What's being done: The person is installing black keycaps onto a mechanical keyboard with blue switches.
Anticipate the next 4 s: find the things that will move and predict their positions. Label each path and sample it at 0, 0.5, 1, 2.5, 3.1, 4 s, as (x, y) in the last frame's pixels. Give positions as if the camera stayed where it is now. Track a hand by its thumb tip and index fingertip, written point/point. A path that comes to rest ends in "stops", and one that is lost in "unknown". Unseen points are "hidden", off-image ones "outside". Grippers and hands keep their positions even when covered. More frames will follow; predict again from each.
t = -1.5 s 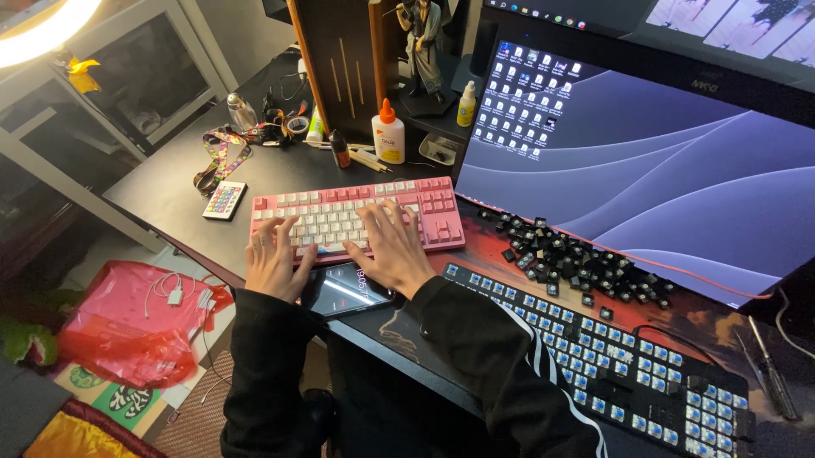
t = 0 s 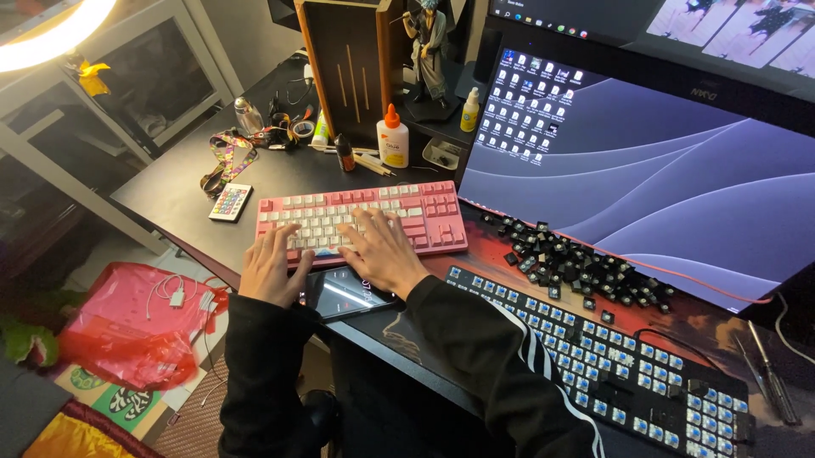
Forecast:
right hand: (341, 248)/(341, 226) (324, 239)/(316, 216) (357, 237)/(356, 202) (371, 242)/(377, 207) (360, 240)/(370, 228) (347, 241)/(360, 227)

